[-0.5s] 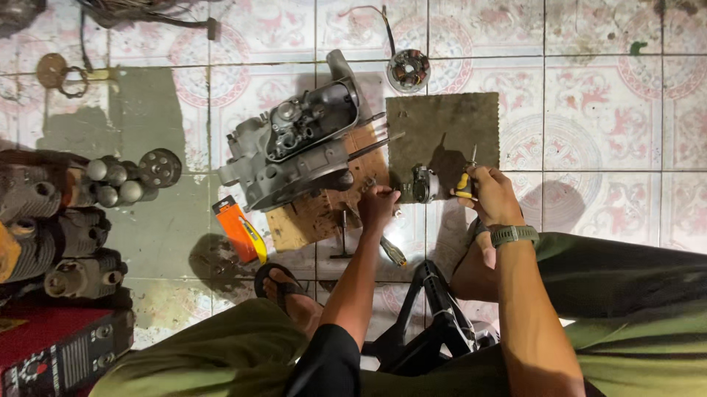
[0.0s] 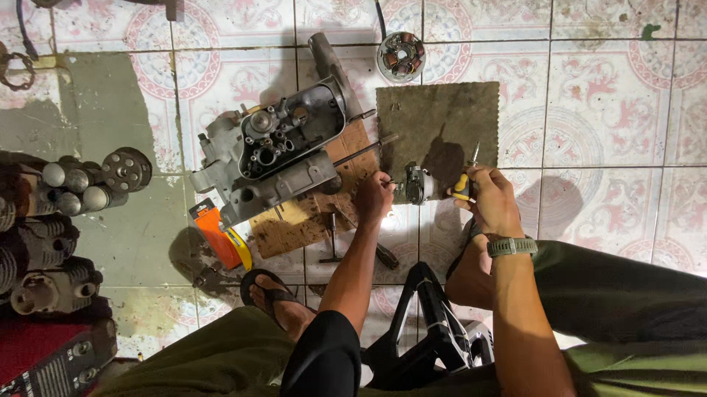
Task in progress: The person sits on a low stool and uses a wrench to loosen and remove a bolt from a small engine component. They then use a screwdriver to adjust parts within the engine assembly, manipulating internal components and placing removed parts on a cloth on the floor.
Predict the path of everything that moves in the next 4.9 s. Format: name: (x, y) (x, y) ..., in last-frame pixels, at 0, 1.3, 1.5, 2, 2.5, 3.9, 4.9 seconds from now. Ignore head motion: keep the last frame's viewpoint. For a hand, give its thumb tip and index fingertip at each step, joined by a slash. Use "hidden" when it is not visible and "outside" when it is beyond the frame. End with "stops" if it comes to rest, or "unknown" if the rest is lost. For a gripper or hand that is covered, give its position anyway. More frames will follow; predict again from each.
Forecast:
small yellow-and-black screwdriver: (465, 181) (432, 211) (407, 235) (334, 252) hidden (316, 248) (316, 248)
silver open-end wrench: hidden (372, 197) (372, 197) (372, 197) (372, 197) (406, 182) (405, 153)
left hand: (393, 186)/(389, 182) (365, 205)/(362, 203) (345, 232)/(344, 233) (275, 252)/(295, 269) (268, 251)/(285, 257) (344, 185)/(337, 180) (370, 153)/(367, 154)
right hand: (468, 170)/(469, 172) (429, 181)/(429, 180) (406, 200)/(407, 196) (327, 244)/(343, 237) (305, 229)/(314, 226) (411, 208)/(412, 201) (425, 162)/(432, 165)

